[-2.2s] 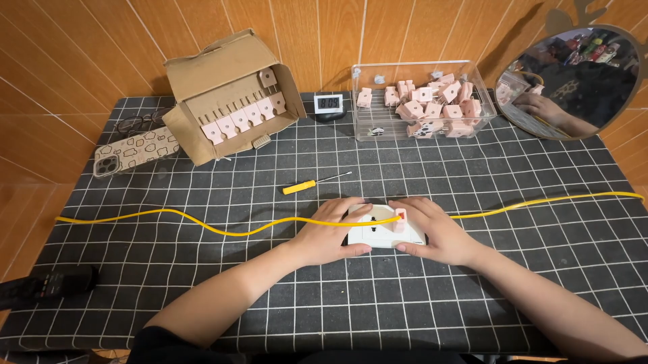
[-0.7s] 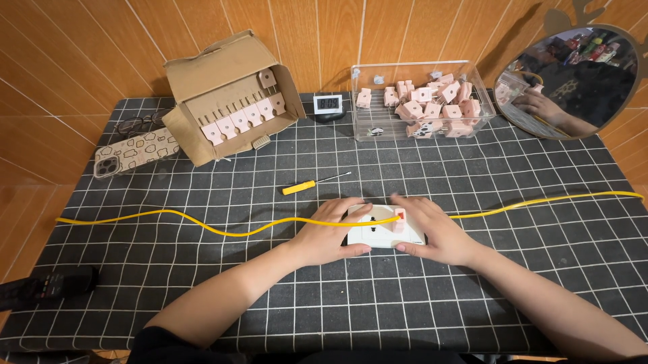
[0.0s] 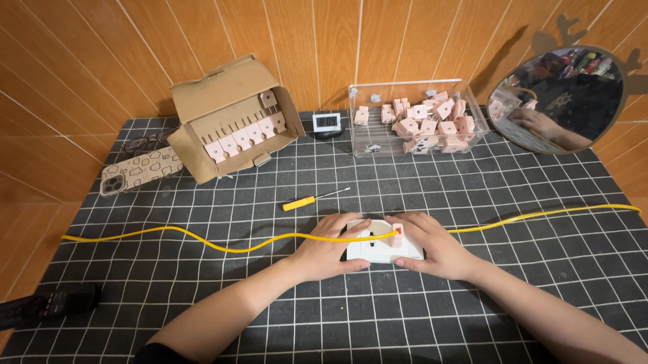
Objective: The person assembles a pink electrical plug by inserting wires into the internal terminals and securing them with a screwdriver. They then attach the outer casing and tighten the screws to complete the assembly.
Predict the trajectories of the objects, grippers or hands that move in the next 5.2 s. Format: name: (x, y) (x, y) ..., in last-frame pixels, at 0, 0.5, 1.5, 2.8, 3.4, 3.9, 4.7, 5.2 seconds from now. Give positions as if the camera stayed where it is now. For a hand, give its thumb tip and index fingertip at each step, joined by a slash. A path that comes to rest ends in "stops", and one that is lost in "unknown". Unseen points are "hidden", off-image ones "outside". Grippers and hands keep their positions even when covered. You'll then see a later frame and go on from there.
right hand: (393, 263)/(387, 221) (393, 265)/(386, 224) (393, 267)/(392, 210) (394, 263)/(387, 223) (394, 266)/(387, 223) (395, 265)/(388, 222) (394, 264)/(393, 207) (394, 263)/(393, 208)

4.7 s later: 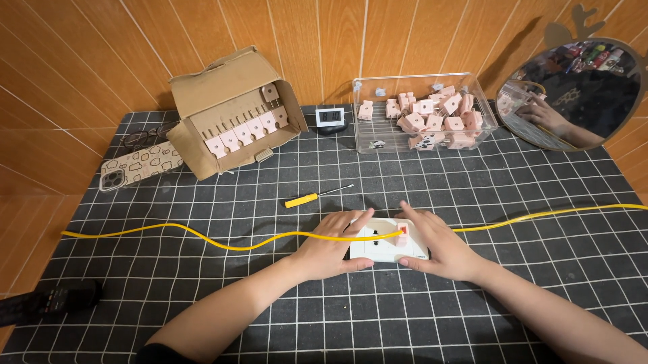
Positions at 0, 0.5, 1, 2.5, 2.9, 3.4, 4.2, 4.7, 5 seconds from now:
white power strip: (388, 240) (388, 240) (388, 240) (419, 230) (517, 191) (542, 198) stops
yellow cable with stripped end: (233, 248) (233, 248) (233, 248) (240, 260) (235, 251) (230, 230) (235, 223) stops
yellow-handled screwdriver: (313, 197) (313, 197) (313, 197) (313, 197) (313, 197) (313, 197) (313, 197) (322, 188) (350, 198)
pink plug casing half: (401, 235) (401, 235) (401, 235) (421, 241) (404, 224) (395, 207) (413, 198) stops
left hand: (371, 262)/(375, 211) (371, 263)/(375, 212) (371, 263)/(375, 210) (389, 279)/(410, 261) (386, 255)/(400, 230) (383, 247)/(390, 205) (370, 246)/(384, 235) (315, 192)/(330, 176) (352, 205)/(355, 185)
right hand: (399, 262)/(398, 205) (399, 262)/(398, 205) (399, 262)/(401, 202) (425, 252)/(426, 214) (499, 210)/(542, 175) (469, 218)/(475, 203) (422, 194)/(406, 190) (421, 198)/(400, 187) (421, 198)/(399, 187)

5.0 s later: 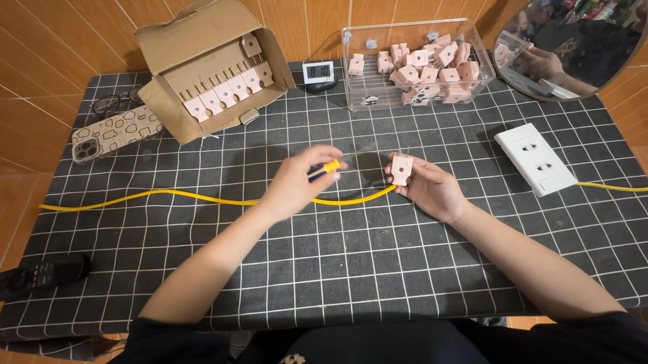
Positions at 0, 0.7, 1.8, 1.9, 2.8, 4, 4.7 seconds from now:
yellow-handled screwdriver: (333, 166) (344, 178) (346, 176) (344, 176) (338, 178) (337, 173) (335, 172)
left hand: (339, 174)/(342, 153) (349, 186)/(360, 172) (341, 181)/(351, 161) (341, 175)/(348, 169) (333, 167)/(338, 168) (332, 174)/(340, 169) (332, 178)/(338, 161)
right hand: (412, 164)/(389, 153) (411, 165)/(388, 155) (400, 167)/(392, 159) (396, 169)/(389, 158) (398, 175)/(393, 161) (397, 174)/(391, 159) (393, 173)/(387, 160)

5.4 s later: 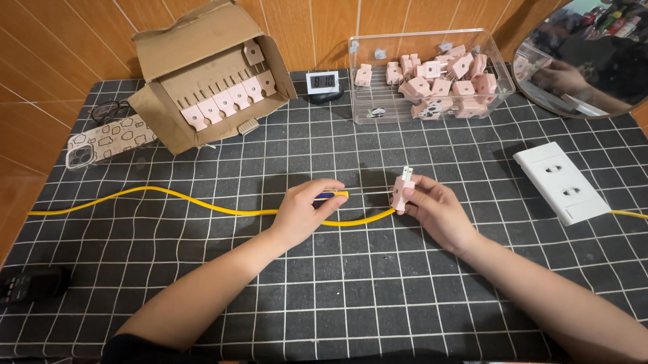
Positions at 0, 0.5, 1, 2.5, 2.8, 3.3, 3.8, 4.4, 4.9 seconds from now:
yellow-handled screwdriver: (342, 194) (349, 207) (349, 203) (354, 227) (354, 230) (356, 236) (358, 240) (352, 199) (352, 202)
pink plug casing half: (403, 193) (406, 189) (407, 186) hidden (436, 169) (469, 155) stops
pink plug casing half: hidden hidden hidden (378, 184) (397, 166) (455, 149) stops
metal plug prong: hidden hidden hidden (406, 168) (409, 169) (414, 181) (412, 192) stops
metal plug prong: hidden hidden hidden (409, 166) (411, 167) (416, 179) (414, 188) (409, 183) (408, 184)
left hand: (344, 197)/(344, 183) (349, 209)/(358, 199) (349, 208)/(357, 197) (352, 221)/(356, 212) (352, 223)/(357, 215) (354, 228)/(358, 220) (346, 235)/(359, 223) (348, 205)/(358, 190) (347, 206)/(359, 195)
right hand: (403, 188)/(395, 180) (409, 181)/(395, 179) (410, 178)/(395, 177) (393, 204)/(403, 153) (386, 226)/(382, 185) (434, 175)/(415, 168) (416, 191)/(414, 187) (419, 186)/(417, 182) (415, 190)/(415, 186)

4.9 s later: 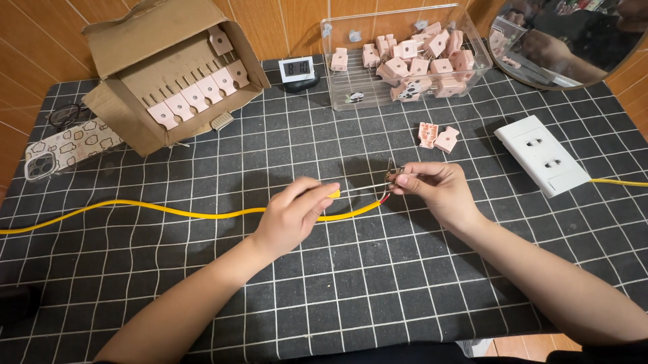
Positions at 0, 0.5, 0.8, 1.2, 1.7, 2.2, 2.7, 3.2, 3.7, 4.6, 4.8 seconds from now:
yellow-handled screwdriver: (333, 194) (330, 193) (327, 194) (340, 219) (342, 219) (341, 221) (344, 227) (346, 230) (332, 188) stops
metal plug prong: (392, 182) (391, 181) (387, 183) (390, 175) (390, 171) (380, 134) stops
left hand: (328, 198)/(339, 187) (327, 189)/(331, 181) (321, 185)/(328, 183) (339, 218)/(340, 208) (339, 215)/(343, 205) (341, 215)/(344, 207) (344, 221)/(346, 212) (344, 230)/(350, 212) (328, 193)/(338, 182) (328, 187)/(339, 180) (334, 191)/(342, 180)
right hand: (397, 177)/(396, 173) (393, 179)/(393, 172) (390, 181)/(390, 176) (396, 170)/(392, 167) (389, 171)/(389, 170) (374, 224)/(362, 182) (402, 165)/(399, 141) (397, 174)/(388, 172) (399, 172)/(391, 173) (399, 170)/(397, 170) (399, 171)/(397, 171)

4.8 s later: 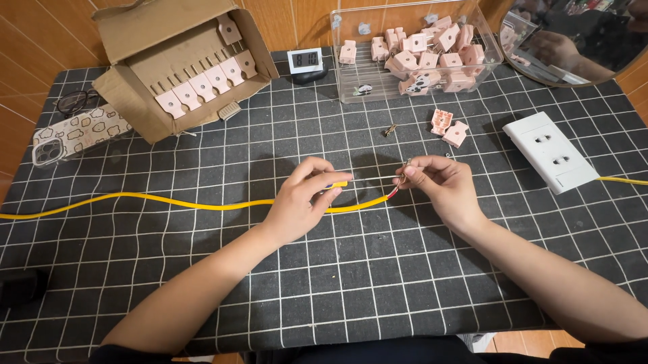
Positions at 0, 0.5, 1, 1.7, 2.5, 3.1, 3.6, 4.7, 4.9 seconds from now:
yellow cable with stripped end: (196, 205) (189, 207) (125, 156) (133, 158) stops
yellow-handled screwdriver: (340, 183) (344, 217) (316, 193) (330, 236) (321, 214) (328, 237) (335, 242) (350, 195) (350, 196)
pink plug casing half: (456, 133) (456, 133) (456, 133) (456, 133) (398, 188) (382, 221) (378, 225) (412, 178) (412, 178)
metal plug prong: (404, 175) (404, 170) (388, 184) (363, 221) (356, 197) (374, 217) (374, 220) (403, 171) (403, 171)
left hand: (339, 186)/(348, 175) (343, 216)/(345, 203) (326, 173)/(333, 156) (353, 214)/(353, 214) (344, 198)/(351, 192) (355, 212)/(365, 210) (359, 217)/(365, 216) (347, 202)/(352, 190) (347, 204)/(352, 192)
right hand: (405, 168)/(403, 168) (410, 162)/(403, 164) (393, 183)/(386, 182) (433, 155)/(428, 139) (413, 164)/(383, 187) (364, 231)/(374, 239) (362, 233)/(374, 243) (398, 179)/(399, 190) (399, 178)/(400, 188)

